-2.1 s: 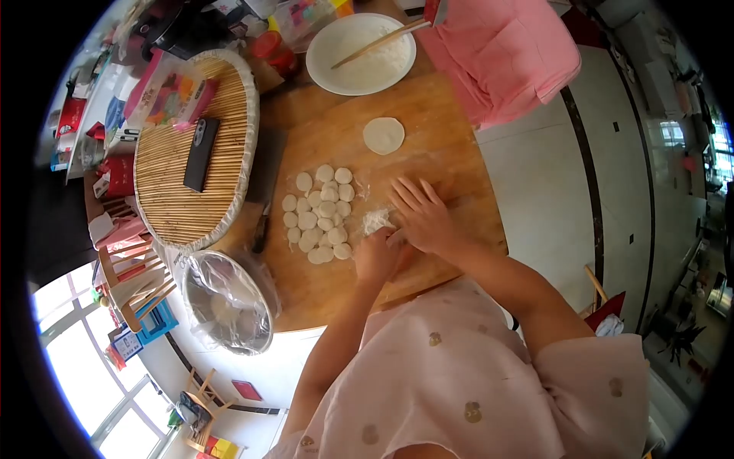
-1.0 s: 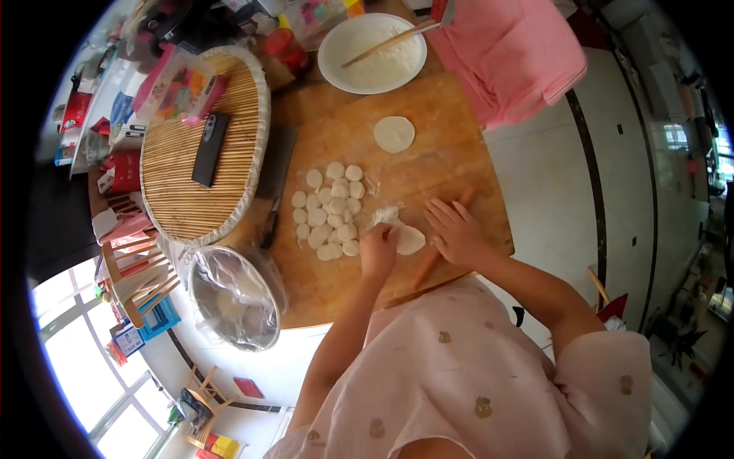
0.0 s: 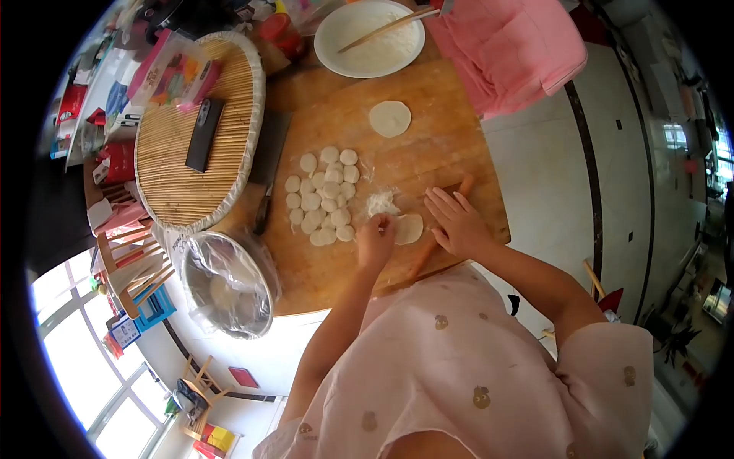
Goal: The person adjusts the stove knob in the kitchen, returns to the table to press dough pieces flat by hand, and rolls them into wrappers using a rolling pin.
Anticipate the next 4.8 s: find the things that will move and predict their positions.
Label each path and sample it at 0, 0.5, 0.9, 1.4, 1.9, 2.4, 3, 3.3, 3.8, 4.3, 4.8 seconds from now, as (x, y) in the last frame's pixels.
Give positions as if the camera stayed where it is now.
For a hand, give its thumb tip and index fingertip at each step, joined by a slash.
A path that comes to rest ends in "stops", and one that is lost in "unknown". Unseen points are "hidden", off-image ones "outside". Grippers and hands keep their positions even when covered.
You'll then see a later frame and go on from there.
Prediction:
wooden rolling pin: (442, 227) (443, 230) (440, 228) (449, 233) (436, 231) (425, 215) (410, 210) (425, 213) (419, 212) (416, 210) (414, 199)
round dough wrapper: (406, 229) (406, 231) (404, 236) (405, 226) (390, 119) stops
white dough piece: (349, 157) (349, 157) (349, 157) (349, 157) (343, 153) (398, 217) (394, 216) (398, 217) (400, 214) (395, 218) hidden
left hand: (396, 221)/(394, 221) (399, 227)/(394, 228) (393, 227)/(391, 225) (397, 213)/(394, 217) (347, 161)/(346, 148) (395, 217)/(393, 206) (396, 215)/(389, 216) stops
right hand: (429, 223)/(422, 197) (431, 228)/(424, 200) (419, 225)/(415, 193) (446, 236)/(442, 211) (426, 223)/(430, 216) (413, 200)/(412, 187) (388, 189)/(380, 162) (407, 197)/(399, 174) (402, 196)/(394, 171) (400, 193)/(393, 169) (387, 186)/(381, 161)

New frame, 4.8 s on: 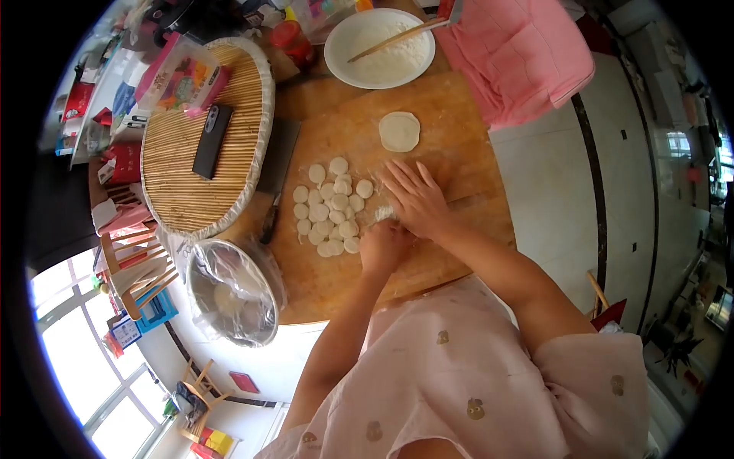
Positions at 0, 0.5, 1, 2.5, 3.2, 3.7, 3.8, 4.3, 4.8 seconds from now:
wooden rolling pin: (423, 212) (420, 208) (424, 209) (435, 230) (429, 226) (425, 220) (428, 225) (450, 238) (424, 229)
white dough piece: hidden hidden hidden (406, 239) (396, 232) (392, 183) (391, 172) (385, 121) (385, 121)
white dough piece: (365, 188) (365, 188) (365, 188) (365, 188) (365, 188) (365, 188) (365, 188) (369, 187) (401, 225)
left hand: (405, 229)/(397, 232) (402, 229)/(396, 231) (401, 226)/(394, 229) (398, 230)/(392, 229) (402, 233)/(397, 236) (400, 234)/(397, 234) (400, 235)/(397, 237) (369, 185)/(364, 172) (399, 229)/(396, 218)
right hand: (396, 199)/(390, 173) (393, 199)/(386, 171) (393, 201)/(384, 176) (416, 223)/(409, 196) (408, 215)/(402, 189) (399, 210)/(394, 184) (407, 218)/(401, 190) (441, 238)/(446, 220) (418, 218)/(420, 209)

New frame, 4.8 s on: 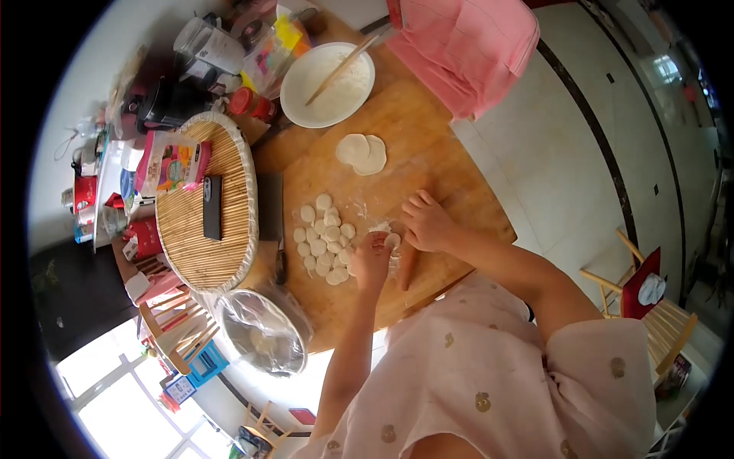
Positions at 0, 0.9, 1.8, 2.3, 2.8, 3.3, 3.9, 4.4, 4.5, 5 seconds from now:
wooden rolling pin: (413, 239) (420, 238) (427, 239) (428, 238) (426, 238) (417, 234) (405, 216) (404, 222) (423, 237) (427, 238)
white dough piece: (391, 241) (399, 245) (400, 245) (400, 247) (403, 249) (400, 247) (403, 251) stops
left hand: (390, 244)/(386, 235) (397, 239)/(388, 244) (391, 244)/(389, 248) (392, 246)/(390, 249) (395, 247)/(393, 249) (397, 247)/(394, 250) (391, 245)/(386, 248) stops
right hand: (405, 230)/(405, 221) (404, 222)/(388, 203) (409, 227)/(397, 206) (410, 231)/(399, 213) (407, 232)/(392, 213) (393, 227)/(376, 209) (371, 223)/(357, 203) (375, 226)/(363, 204) (407, 236)/(394, 215) (412, 241)/(399, 221)

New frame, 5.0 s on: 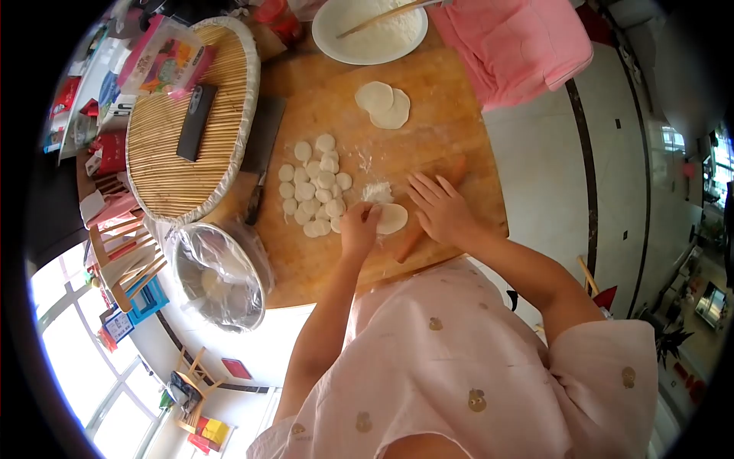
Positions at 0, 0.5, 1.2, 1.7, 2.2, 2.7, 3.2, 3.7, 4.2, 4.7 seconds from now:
wooden rolling pin: (431, 211) (440, 216) (415, 206) (408, 187) (413, 200) (422, 205) (438, 208) (439, 208) (432, 207) (422, 203)
white dough piece: (390, 218) (400, 200) (369, 101) stops
white dough piece: (325, 143) (325, 143) (391, 208) (393, 209) (394, 211) (395, 215) (378, 213) (405, 208) (407, 210) (400, 207)
left hand: (382, 208)/(379, 210) (386, 185)/(384, 192) (393, 205)/(387, 198) (390, 206)/(384, 205) (386, 206)/(380, 208) (384, 211)/(378, 212) (378, 211)/(373, 209) (400, 208)/(401, 201) (398, 205)/(396, 204) (396, 207)/(393, 203)
right hand: (415, 210)/(406, 186) (431, 220)/(428, 194) (406, 200)/(410, 194) (374, 174)/(367, 149) (391, 180)/(381, 157) (411, 195)/(403, 168) (434, 210)/(426, 187) (433, 194)/(429, 169) (421, 189)/(413, 165) (408, 184)/(403, 159)

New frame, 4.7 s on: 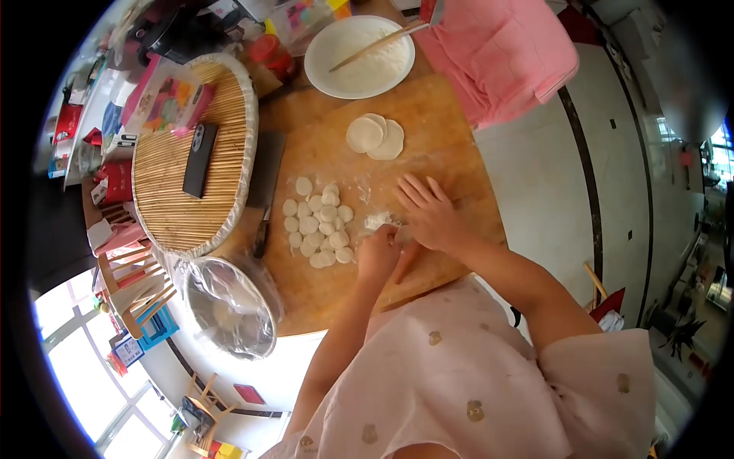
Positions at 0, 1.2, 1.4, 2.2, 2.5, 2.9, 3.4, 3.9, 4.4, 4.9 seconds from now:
wooden rolling pin: (421, 231) (440, 239) (420, 220) (426, 235) (440, 242) (435, 241) (443, 245) (440, 241) (441, 248) (421, 232)
white dough piece: (400, 235) (403, 240) (405, 245) (401, 240) (406, 241) (407, 243) (406, 245) (404, 246) (394, 195) (364, 148)
white dough piece: (331, 189) (331, 189) (331, 189) (331, 189) (331, 189) (331, 189) (331, 189) (331, 189) (331, 189) (363, 215)
left hand: (397, 235)/(394, 231) (396, 237)/(391, 238) (401, 241)/(392, 236) (399, 240)/(396, 239) (392, 238)/(392, 236) (394, 238)/(391, 237) (394, 241)/(392, 239) (394, 243)/(394, 242) (379, 199)/(373, 200) (370, 219)/(361, 212)
right hand: (407, 213)/(400, 189) (428, 230)/(422, 206) (390, 206)/(383, 181) (410, 223)/(402, 200) (430, 239)/(422, 214) (421, 235)/(413, 208) (433, 241)/(424, 215) (425, 237)/(415, 212) (436, 242)/(431, 214) (412, 226)/(418, 218)

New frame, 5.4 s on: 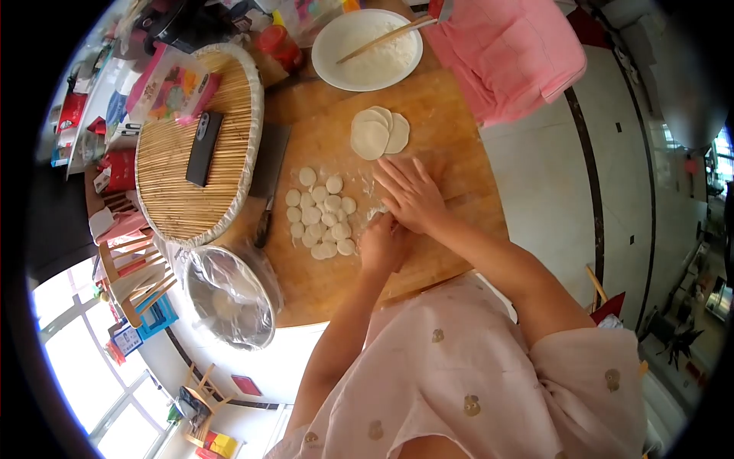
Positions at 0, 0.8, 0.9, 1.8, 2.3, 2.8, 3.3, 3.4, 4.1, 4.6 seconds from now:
wooden rolling pin: (417, 216) (416, 202) (415, 217) (417, 206) (422, 222) (434, 228) (435, 228) (424, 221) (429, 225) (440, 230)
left hand: (398, 225)/(396, 222) (396, 226)/(389, 231) (395, 226)/(387, 229) (392, 224)/(386, 226) (386, 223)/(381, 224) (386, 225)/(382, 227) (387, 225)/(384, 230) (391, 225)/(386, 231) (386, 227)/(380, 232) (391, 222)/(392, 221)
right hand: (395, 199)/(387, 173) (379, 190)/(372, 163) (393, 200)/(385, 173) (386, 198)/(375, 173) (402, 209)/(395, 185) (418, 220)/(406, 197) (420, 224)/(411, 199) (402, 211)/(393, 187) (408, 220)/(399, 195) (429, 235)/(424, 206)

